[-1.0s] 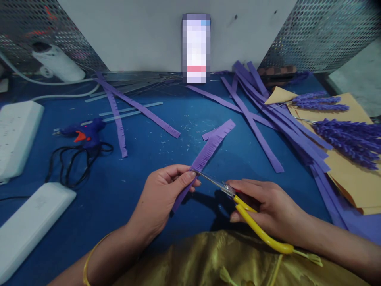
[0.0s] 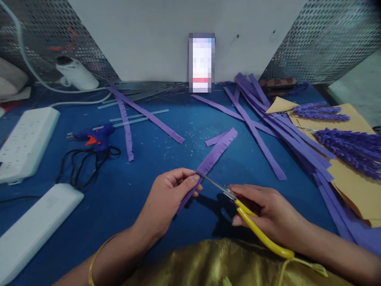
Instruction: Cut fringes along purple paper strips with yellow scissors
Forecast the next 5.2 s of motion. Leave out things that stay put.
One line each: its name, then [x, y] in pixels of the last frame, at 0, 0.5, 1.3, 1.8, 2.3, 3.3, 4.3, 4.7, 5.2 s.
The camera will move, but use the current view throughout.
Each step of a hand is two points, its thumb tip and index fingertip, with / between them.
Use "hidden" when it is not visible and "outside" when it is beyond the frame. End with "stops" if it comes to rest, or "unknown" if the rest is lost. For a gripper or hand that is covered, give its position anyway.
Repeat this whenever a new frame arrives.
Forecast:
right hand: [227, 218]/[229, 209] [228, 223]/[231, 212] [235, 226]/[232, 221] [230, 227]/[225, 204] [232, 227]/[228, 206] [231, 225]/[225, 199] [230, 225]/[226, 204] [230, 225]/[224, 197] [231, 224]/[227, 203]

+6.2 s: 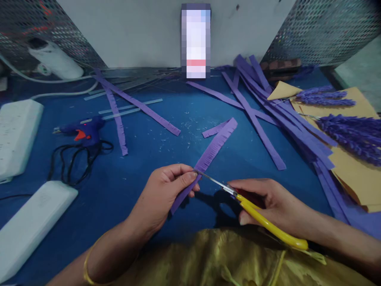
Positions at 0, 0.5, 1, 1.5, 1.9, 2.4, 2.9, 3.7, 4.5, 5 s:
left hand: [200, 173]/[198, 182] [198, 169]/[197, 177] [202, 171]/[199, 175] [199, 169]/[197, 172] [200, 169]/[199, 173] [200, 171]/[199, 174] [200, 171]/[200, 177] [203, 172]/[201, 175] [199, 170]/[198, 172] [200, 169]/[199, 173]
right hand: [230, 219]/[241, 215] [230, 216]/[234, 208] [229, 214]/[228, 201] [228, 213]/[224, 189] [228, 215]/[225, 194] [228, 214]/[223, 191] [229, 214]/[225, 194] [227, 210]/[229, 202] [228, 214]/[224, 193] [229, 216]/[225, 196]

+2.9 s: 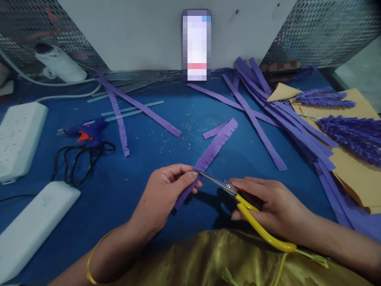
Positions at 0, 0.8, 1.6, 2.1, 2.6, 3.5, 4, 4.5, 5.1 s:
right hand: [229, 214]/[226, 194] [228, 210]/[229, 203] [228, 215]/[225, 194] [230, 216]/[226, 197] [228, 217]/[222, 189] [231, 219]/[232, 214] [229, 214]/[226, 197] [229, 216]/[226, 193] [229, 217]/[226, 197]

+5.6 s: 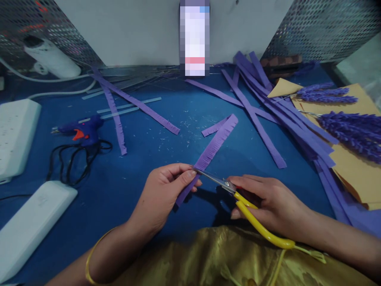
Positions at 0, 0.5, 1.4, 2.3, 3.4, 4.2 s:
right hand: [229, 214]/[227, 196] [228, 213]/[227, 202] [227, 215]/[224, 195] [227, 214]/[224, 195] [229, 216]/[228, 203] [228, 216]/[223, 187]

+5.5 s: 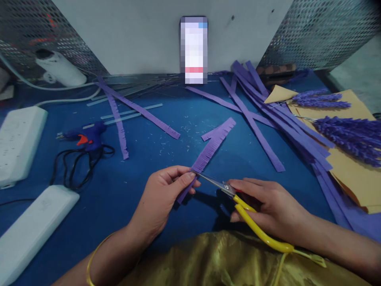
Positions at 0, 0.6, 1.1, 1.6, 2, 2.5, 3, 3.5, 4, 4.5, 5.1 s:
right hand: [227, 217]/[224, 193] [227, 218]/[225, 197] [227, 216]/[226, 201] [228, 218]/[224, 194] [228, 220]/[224, 197] [227, 220]/[222, 195] [228, 220]/[225, 200] [229, 221]/[238, 217] [228, 219]/[223, 194] [228, 218]/[225, 197] [227, 220]/[224, 198]

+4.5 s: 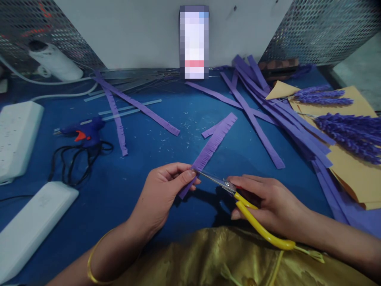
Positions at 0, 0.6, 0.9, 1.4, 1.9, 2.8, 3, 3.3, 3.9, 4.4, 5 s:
right hand: [228, 214]/[224, 194] [227, 216]/[224, 195] [228, 214]/[224, 196] [226, 213]/[224, 191] [227, 214]/[225, 194] [227, 214]/[222, 190] [228, 213]/[223, 190] [228, 213]/[224, 196] [227, 215]/[231, 209] [226, 216]/[229, 205] [228, 213]/[232, 208]

